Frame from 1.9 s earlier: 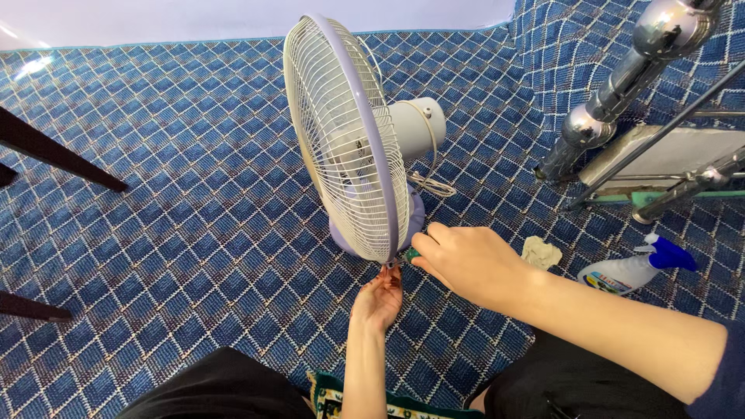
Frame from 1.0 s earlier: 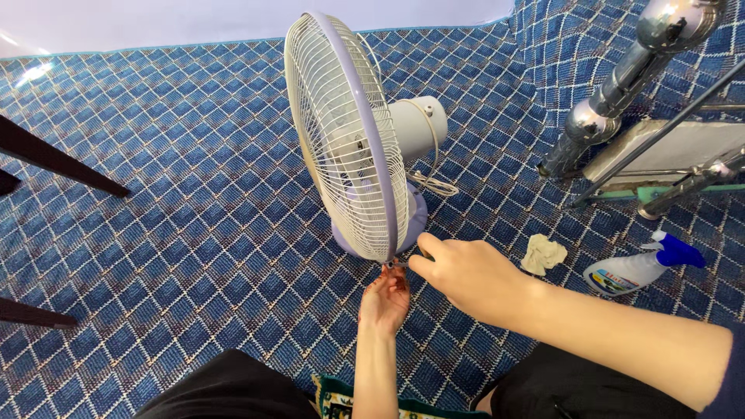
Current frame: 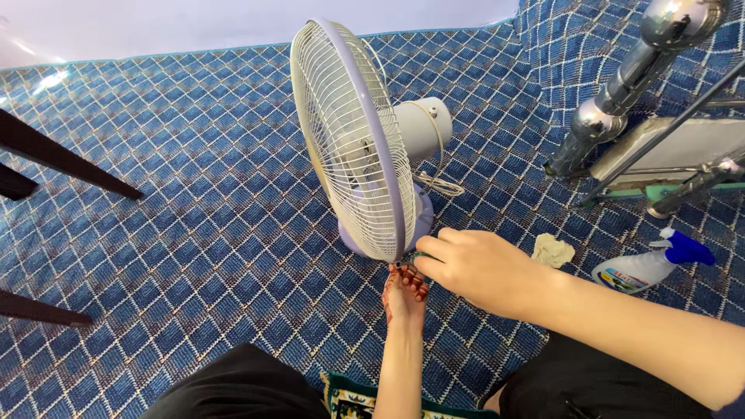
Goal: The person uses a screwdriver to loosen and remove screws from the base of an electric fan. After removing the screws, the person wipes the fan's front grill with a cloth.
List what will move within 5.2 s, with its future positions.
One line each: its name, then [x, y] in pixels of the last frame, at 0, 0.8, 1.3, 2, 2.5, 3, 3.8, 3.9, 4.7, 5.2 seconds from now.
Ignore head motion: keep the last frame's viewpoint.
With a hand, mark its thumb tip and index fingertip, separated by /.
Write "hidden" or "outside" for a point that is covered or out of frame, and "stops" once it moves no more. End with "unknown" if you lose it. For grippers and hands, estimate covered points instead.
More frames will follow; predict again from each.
green-handled screwdriver: [419, 260] [431, 280] [418, 264] [421, 257] [421, 251] [415, 253] [419, 258] [418, 258] [426, 257] [426, 254]
right hand: [451, 279]/[423, 263] [439, 284]/[464, 284] [449, 274]/[431, 248] [454, 275]/[423, 260] [428, 266]/[455, 246] [447, 259]/[418, 250] [438, 262]/[424, 251] [436, 265]/[423, 250] [437, 273]/[465, 256] [428, 264]/[439, 245]

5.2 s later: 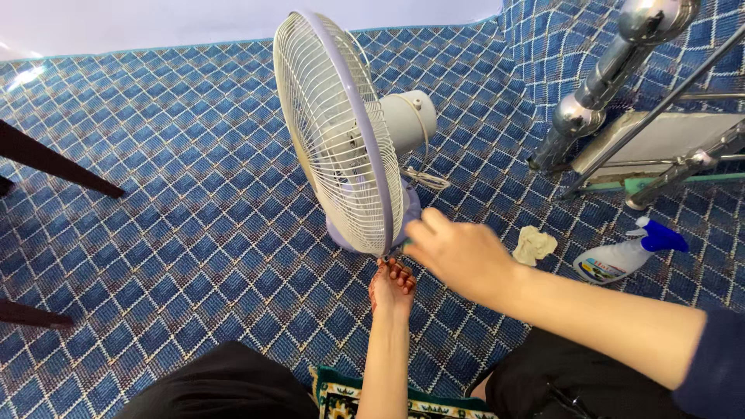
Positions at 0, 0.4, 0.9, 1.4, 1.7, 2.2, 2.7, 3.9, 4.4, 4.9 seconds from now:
green-handled screwdriver: [407, 244] [414, 256] [416, 271] [427, 282] [420, 263] [420, 278] [417, 287] [419, 289] [413, 275] [424, 277]
left hand: [378, 260]/[391, 263] [378, 261]/[390, 264] [381, 261]/[393, 266] [376, 260]/[381, 257] [378, 262]/[381, 256] [375, 263]/[384, 256] [373, 258]/[380, 253] [383, 257]/[389, 254] [383, 260]/[390, 251] [379, 261]/[384, 258]
right hand: [410, 254]/[421, 235] [422, 260]/[445, 255] [450, 294]/[428, 270] [419, 282]/[413, 283] [437, 284]/[420, 261] [416, 266]/[405, 265] [407, 284]/[398, 270] [417, 273]/[409, 276] [448, 305]/[435, 292] [430, 272]/[431, 276]

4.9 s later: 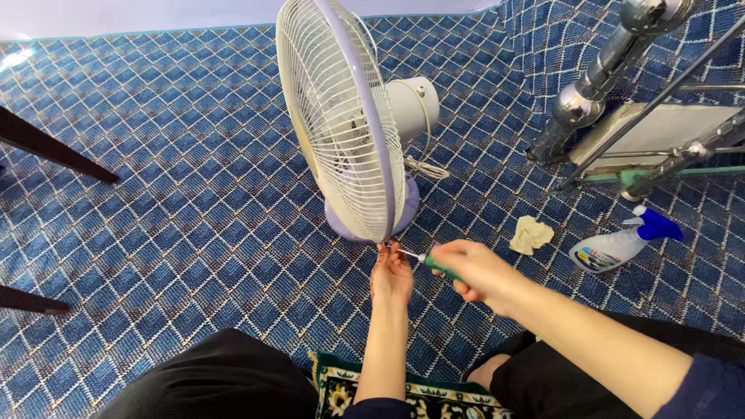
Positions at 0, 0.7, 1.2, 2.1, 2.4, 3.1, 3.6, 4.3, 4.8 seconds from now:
green-handled screwdriver: [428, 261] [430, 259] [411, 255] [408, 255] [426, 252] [424, 242] [430, 249] [435, 243] [420, 241]
right hand: [435, 255]/[435, 260] [434, 263]/[432, 263] [438, 281]/[417, 259] [434, 272]/[425, 259] [434, 250]/[430, 253] [435, 248]/[449, 243] [447, 262]/[442, 240] [451, 223]/[457, 235] [442, 247]/[427, 228]

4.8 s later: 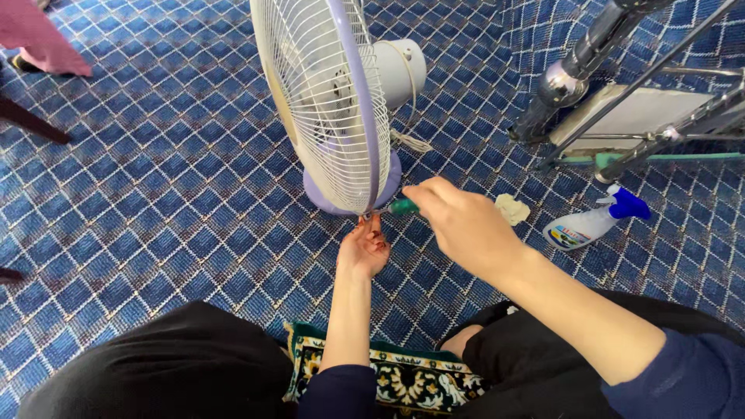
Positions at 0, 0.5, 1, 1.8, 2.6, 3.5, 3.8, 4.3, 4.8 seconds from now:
green-handled screwdriver: [402, 207] [410, 199] [406, 215] [414, 192] [411, 192] [401, 207] [413, 202] [395, 211] [400, 212]
right hand: [424, 214]/[410, 194] [432, 201]/[418, 186] [423, 199]/[445, 222] [428, 216]/[408, 203] [433, 205]/[417, 173] [428, 214]/[405, 200] [436, 177]/[452, 208] [393, 206]/[423, 202] [428, 219]/[415, 206]

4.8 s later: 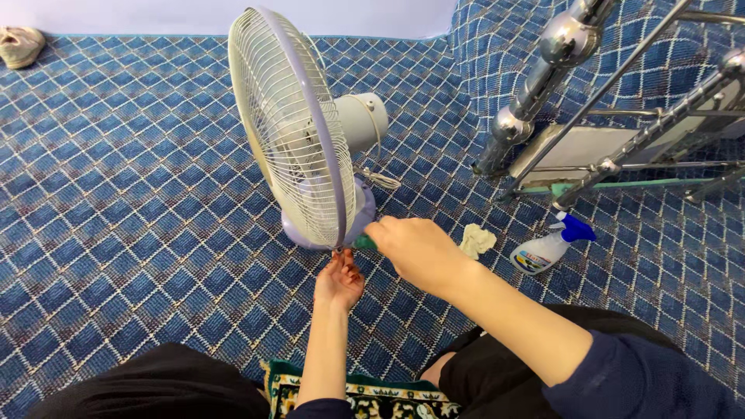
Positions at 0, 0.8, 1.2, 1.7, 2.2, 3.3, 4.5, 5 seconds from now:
white and lavender table fan: [309, 142] [309, 142] [309, 142] [309, 142] [309, 142] [309, 142] [309, 142] [304, 121]
green-handled screwdriver: [364, 242] [375, 242] [361, 238] [357, 240] [361, 240] [375, 239] [402, 114] [352, 103]
left hand: [336, 255]/[336, 253] [335, 256]/[337, 251] [336, 255]/[340, 250] [337, 254]/[341, 250] [338, 254]/[342, 250] [339, 256]/[344, 247] [341, 252]/[351, 244] [279, 206]/[303, 217]
right hand: [389, 247]/[378, 237] [390, 222]/[409, 240] [379, 243]/[368, 229] [384, 247]/[358, 235] [387, 250]/[365, 237] [380, 239]/[407, 244] [379, 106]/[389, 114] [299, 75]/[320, 66]

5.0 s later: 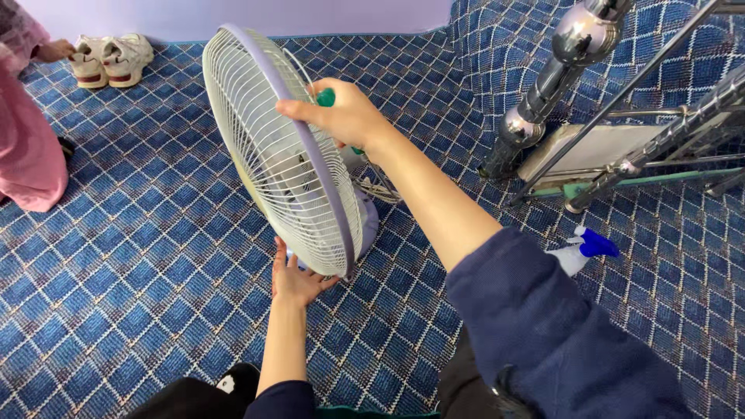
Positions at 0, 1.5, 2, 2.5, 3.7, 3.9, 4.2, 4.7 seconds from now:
white and lavender table fan: [293, 157] [549, 130] [509, 152] [523, 157] stops
green-handled screwdriver: [347, 134] [613, 151] [585, 198] [548, 254] [486, 242] [490, 242] [476, 248] [480, 250]
left hand: [273, 239]/[301, 244] [435, 192]/[458, 204] [415, 214]/[428, 233] [419, 244]/[429, 244] [425, 241]/[436, 245] [427, 243]/[437, 246] [430, 249]/[441, 252] [430, 246]/[438, 254]
right hand: [283, 111]/[309, 92] [602, 95]/[600, 103] [561, 156]/[562, 159] [547, 272]/[544, 256] [511, 258]/[490, 235] [494, 261]/[483, 240] [468, 250]/[497, 247] [475, 260]/[503, 245]

